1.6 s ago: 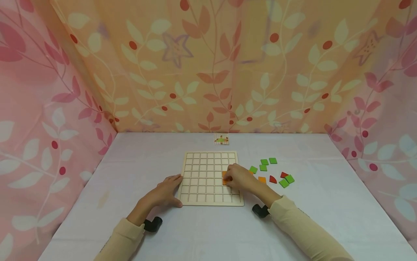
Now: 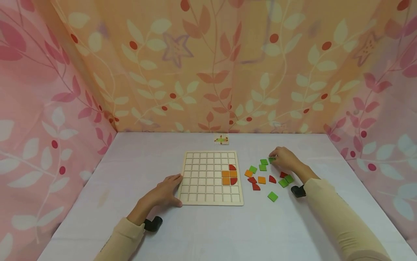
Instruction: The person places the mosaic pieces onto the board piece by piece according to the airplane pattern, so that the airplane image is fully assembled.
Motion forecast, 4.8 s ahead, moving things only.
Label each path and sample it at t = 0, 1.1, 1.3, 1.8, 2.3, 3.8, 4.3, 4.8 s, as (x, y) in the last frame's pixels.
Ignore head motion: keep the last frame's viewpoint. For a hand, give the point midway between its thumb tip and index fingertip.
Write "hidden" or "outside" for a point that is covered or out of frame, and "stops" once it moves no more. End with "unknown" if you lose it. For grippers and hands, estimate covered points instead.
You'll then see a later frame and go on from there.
green square tile: (272, 160) (272, 161) (272, 160) (273, 159) (266, 158) (234, 163) (223, 169) (219, 172)
right hand: (272, 161) (273, 161) (273, 162) (273, 161) (265, 161) (232, 164) (221, 172) (216, 175)

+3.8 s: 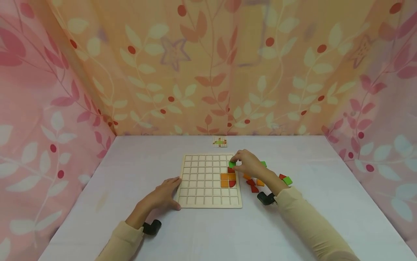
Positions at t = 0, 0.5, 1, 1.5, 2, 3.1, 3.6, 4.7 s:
green square tile: (232, 165) (222, 171) (217, 174) stops
right hand: (231, 166) (220, 174) (215, 177) (215, 179) (214, 178) (219, 171) (242, 161) (263, 165)

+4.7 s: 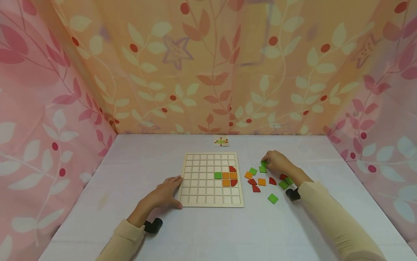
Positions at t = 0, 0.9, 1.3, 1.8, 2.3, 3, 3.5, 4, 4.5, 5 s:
green square tile: (265, 163) (265, 163) (262, 162) (250, 165) (236, 169) (222, 176) (218, 181) stops
right hand: (265, 165) (265, 164) (261, 164) (249, 168) (235, 171) (220, 179) (217, 184) (217, 185) (217, 185) (232, 178)

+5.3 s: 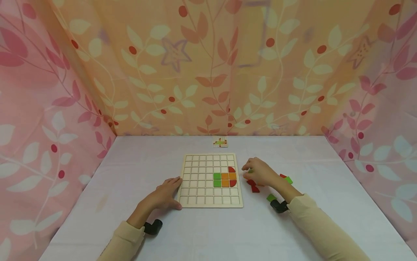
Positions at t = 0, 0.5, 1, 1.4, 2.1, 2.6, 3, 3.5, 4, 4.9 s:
green square tile: (262, 170) (262, 170) (261, 170) (261, 170) (260, 169) (249, 165) (236, 162) (220, 168) (211, 174) (209, 176)
right hand: (242, 175) (257, 169) (261, 172) (261, 171) (260, 170) (248, 167) (235, 165) (218, 170) (209, 176) (207, 178)

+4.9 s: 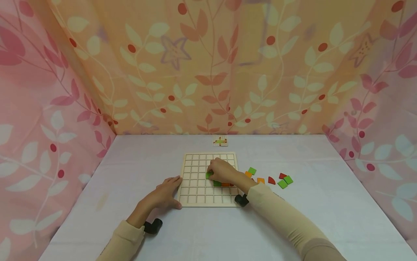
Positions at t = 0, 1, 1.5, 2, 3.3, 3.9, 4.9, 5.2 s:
green square tile: (252, 170) hidden hidden (252, 170) (253, 172) (246, 168) (223, 171) (215, 175)
right hand: (207, 178) (231, 167) (243, 169) (249, 173) (252, 174) (245, 170) (221, 173) (214, 176)

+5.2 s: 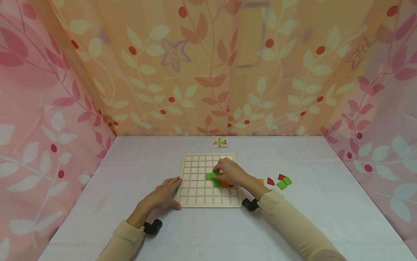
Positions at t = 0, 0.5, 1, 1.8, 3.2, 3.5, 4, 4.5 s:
green square tile: (214, 175) (210, 181) stops
right hand: (213, 177) (208, 184) (207, 186) (207, 185) (245, 172) (261, 172) (279, 177) (287, 182)

